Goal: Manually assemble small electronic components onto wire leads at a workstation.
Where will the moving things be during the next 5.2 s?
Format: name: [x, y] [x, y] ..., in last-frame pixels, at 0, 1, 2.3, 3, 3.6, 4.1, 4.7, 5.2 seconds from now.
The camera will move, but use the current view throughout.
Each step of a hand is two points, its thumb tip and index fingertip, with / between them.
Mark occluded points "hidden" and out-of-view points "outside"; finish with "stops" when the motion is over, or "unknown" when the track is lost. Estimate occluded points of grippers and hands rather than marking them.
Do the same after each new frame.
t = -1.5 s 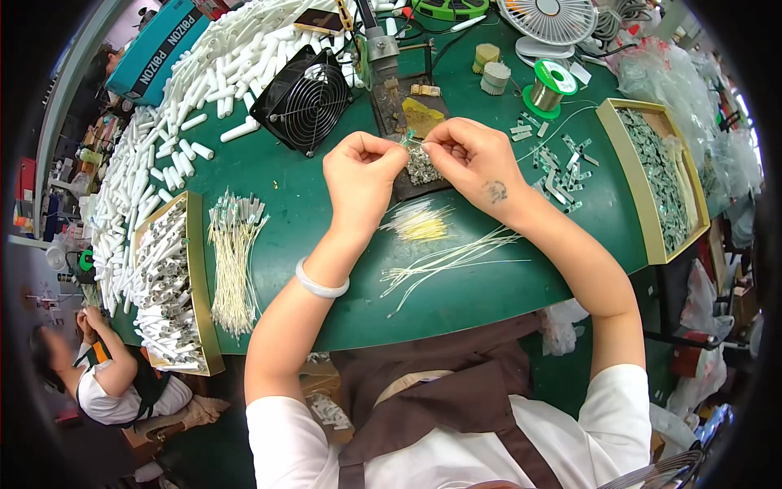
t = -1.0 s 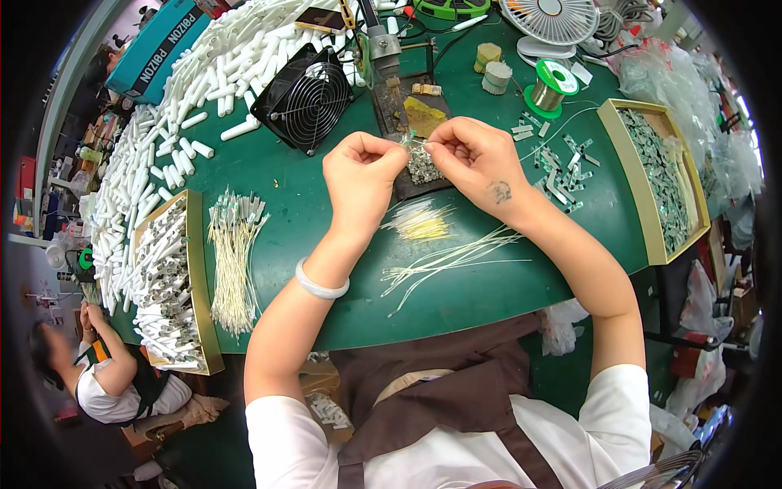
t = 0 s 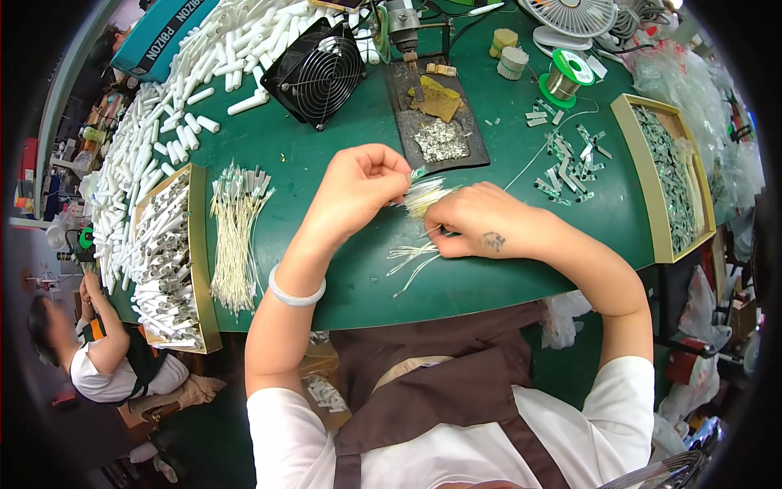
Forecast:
small green circuit board: [418, 174] [380, 239] [431, 182] [426, 180] [427, 174] [425, 177] [423, 142] [425, 125]
long cream wire lead: hidden [424, 197] [403, 228] [393, 231] [376, 256] [361, 276] [363, 251] [365, 235]
strand of solder wire: [533, 160] [590, 122] [562, 145] [559, 143] [557, 143] [555, 145] [565, 130] [565, 126]
left hand: [407, 180]/[406, 178] [359, 242]/[361, 236] [428, 190]/[428, 190] [422, 186]/[423, 186] [420, 177]/[422, 181] [417, 188]/[417, 186] [417, 152]/[419, 152] [415, 133]/[417, 129]
right hand: [446, 243]/[448, 234] [481, 176]/[488, 177] [449, 191]/[451, 184] [450, 186]/[440, 172] [450, 184]/[438, 173] [445, 176]/[443, 165] [449, 142]/[457, 144] [447, 131]/[453, 129]

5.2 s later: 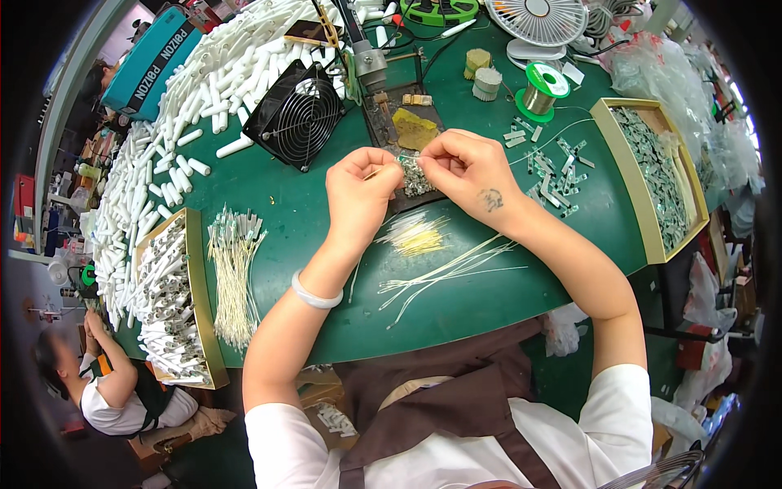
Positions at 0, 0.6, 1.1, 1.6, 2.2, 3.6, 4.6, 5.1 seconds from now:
small green circuit board: [404, 159] [401, 155] [402, 154] [400, 151] [359, 153] [361, 176] [404, 213] [408, 212]
long cream wire lead: [356, 271] [356, 270] [359, 265] [364, 259] [345, 248] [326, 283] [337, 295] hidden
strand of solder wire: [541, 145] [537, 147] [538, 148] [534, 149] [537, 155] [522, 156] [530, 153] [533, 154]
left hand: [395, 168]/[397, 164] [396, 165]/[398, 161] [396, 164]/[398, 160] [395, 157]/[396, 155] [355, 159]/[358, 165] [356, 183]/[358, 185] [395, 216]/[395, 218] [406, 220]/[404, 219]
right hand: [425, 165]/[431, 162] [426, 163]/[432, 159] [425, 167]/[431, 163] [423, 162]/[427, 157] [431, 188]/[438, 186] [429, 225]/[425, 219] [427, 222]/[430, 212] [425, 218]/[426, 206]

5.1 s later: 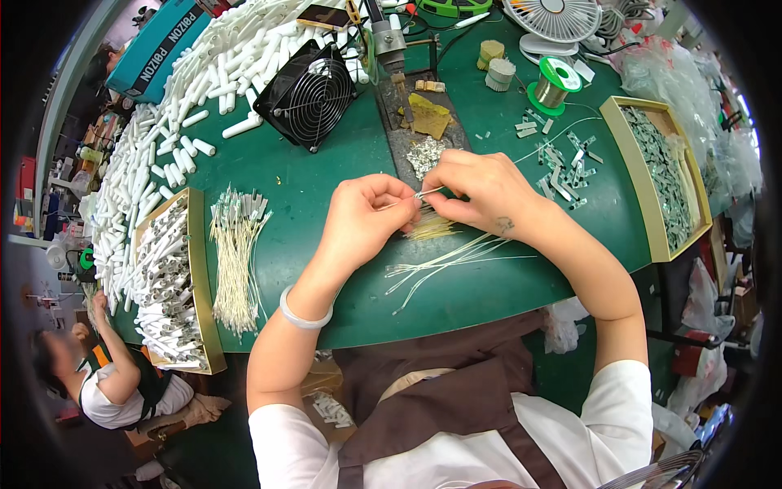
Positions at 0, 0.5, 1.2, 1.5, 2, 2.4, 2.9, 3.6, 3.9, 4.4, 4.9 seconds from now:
small green circuit board: [419, 196] [416, 188] [410, 147] [410, 137] [411, 137] [408, 137] [399, 143] hidden hidden hidden hidden
small green circuit board: hidden hidden hidden hidden hidden hidden hidden hidden hidden [463, 167] [445, 180]
long cream wire lead: hidden hidden hidden hidden hidden hidden [352, 262] [260, 302] hidden hidden hidden
short white wire lead: [429, 192] [420, 185] [407, 154] hidden hidden hidden hidden hidden hidden hidden hidden
strand of solder wire: [546, 143] [547, 153] [554, 138] [555, 139] [553, 139] [551, 139] [562, 137] [572, 136] [576, 135] [583, 134] [579, 141]
left hand: [416, 203]/[414, 202] [411, 193]/[410, 194] [405, 151]/[405, 152] [405, 139]/[406, 139] [406, 140]/[407, 139] [404, 141]/[404, 140] [394, 148]/[393, 147] [191, 249]/[197, 252] [218, 222]/[217, 223] [354, 222]/[352, 214] [441, 236]/[438, 232]
right hand: [436, 202]/[438, 190] [430, 183]/[433, 183] [439, 152]/[444, 150] [438, 144]/[442, 140] unknown

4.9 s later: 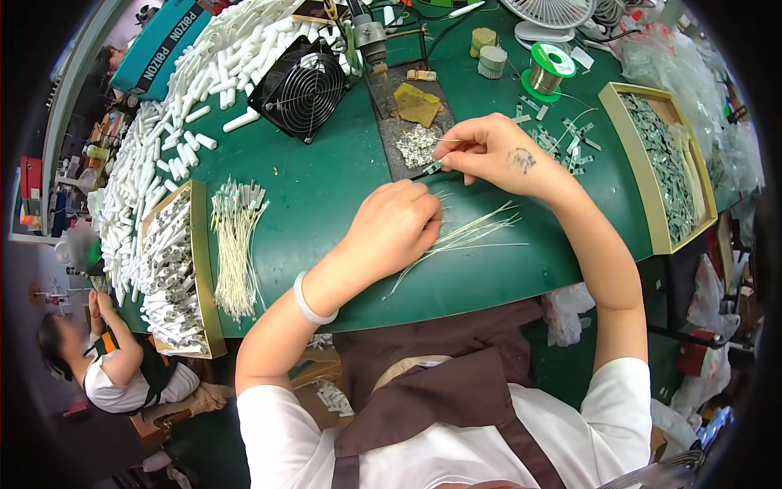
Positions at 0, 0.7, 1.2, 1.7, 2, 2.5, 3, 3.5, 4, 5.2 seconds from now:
small green circuit board: [434, 167] [429, 170] [422, 182] [422, 182] [422, 182] [419, 175] [403, 129] [401, 124] [402, 119] [395, 167]
strand of solder wire: [569, 126] [565, 129] [559, 133] [553, 137] [553, 137] [551, 136] [547, 128] [541, 131] hidden [522, 164]
left hand: [431, 223]/[428, 219] [418, 201]/[412, 196] [411, 192]/[409, 189] [418, 189]/[411, 188] [418, 189]/[410, 189] [415, 182]/[407, 183] [396, 138]/[392, 140] [394, 131]/[391, 134] [395, 132]/[390, 132] [387, 178]/[386, 169]
right hand: [450, 160]/[442, 157] [442, 161]/[440, 159] [434, 172]/[436, 172] [434, 175]/[422, 163] [434, 175]/[423, 158] [430, 165]/[425, 152] [431, 122]/[435, 118] [421, 135]/[431, 134] unknown

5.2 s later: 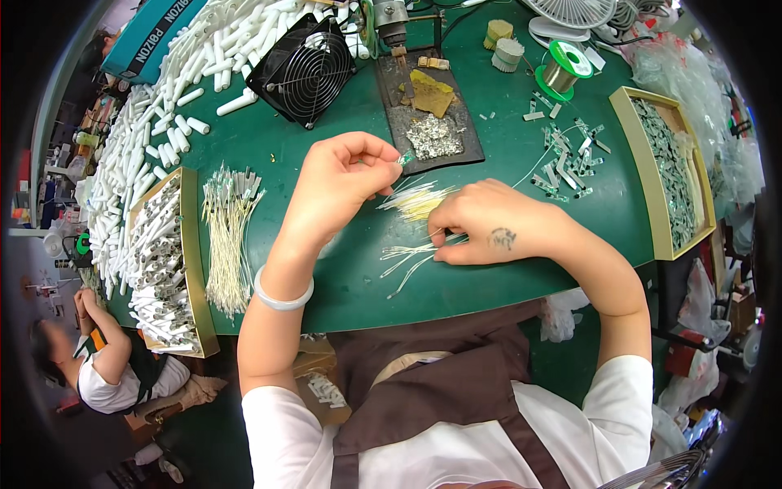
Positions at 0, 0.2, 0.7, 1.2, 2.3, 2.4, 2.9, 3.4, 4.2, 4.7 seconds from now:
small green circuit board: [406, 159] [409, 169] [423, 240] [373, 261] [415, 195] [415, 195] [424, 173] stops
long cream wire lead: hidden hidden [420, 247] [422, 225] [398, 200] [398, 199] [416, 185] [426, 177] [426, 165] [426, 165]
strand of solder wire: [538, 164] [533, 169] [550, 157] [581, 137] [576, 128] [576, 128] [562, 147] stops
left hand: [397, 170]/[396, 161] [399, 178]/[398, 170] [404, 245]/[404, 238] [353, 259]/[357, 253] [401, 200]/[406, 196] [401, 200]/[406, 196] [416, 182]/[415, 178] [426, 182]/[426, 177] [419, 177]/[419, 173] [419, 177]/[421, 174]
right hand: [449, 252]/[450, 242] [442, 253]/[445, 244] [443, 241]/[451, 232] [464, 201]/[475, 202] [455, 178]/[452, 167] [458, 176]/[453, 169] [447, 181]/[450, 177] [443, 183]/[444, 173] [442, 164]/[444, 161] [438, 171]/[441, 169]

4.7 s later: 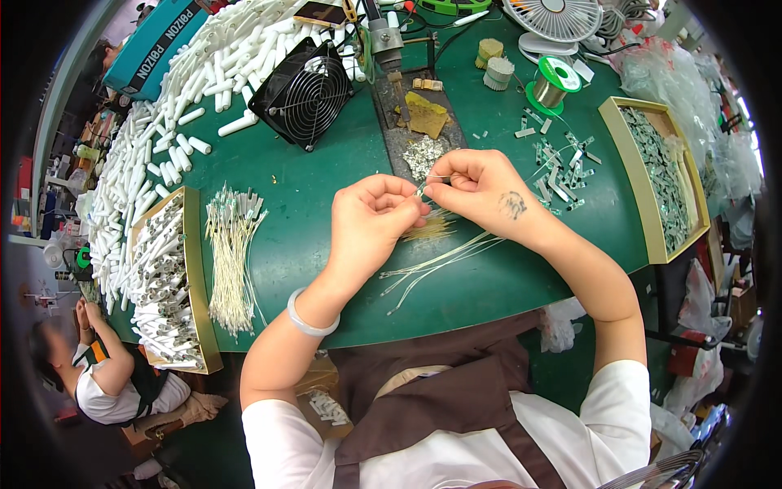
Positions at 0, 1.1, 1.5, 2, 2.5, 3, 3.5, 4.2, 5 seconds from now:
small green circuit board: [420, 191] [418, 177] [415, 149] [410, 139] [411, 140] [410, 138] [408, 133] [385, 146] [396, 177]
long cream wire lead: [423, 185] hidden hidden hidden hidden hidden hidden [335, 261] hidden
strand of solder wire: [551, 163] [548, 157] [555, 145] [549, 143] [548, 143] [547, 146] [546, 146] [544, 157] [539, 157]
left hand: [416, 196]/[418, 193] [413, 187]/[415, 184] [408, 158]/[409, 159] [405, 149]/[407, 145] [406, 150]/[408, 148] [406, 147]/[407, 143] [405, 141]/[405, 137] [379, 155]/[382, 154] [390, 184]/[390, 182]
right hand: [434, 190]/[437, 188] [426, 174]/[435, 177] [439, 149]/[449, 147] [434, 144]/[442, 140] [437, 146]/[445, 142] [435, 146]/[440, 143] [433, 141]/[438, 139] [441, 199]/[436, 192] [439, 207]/[438, 202]

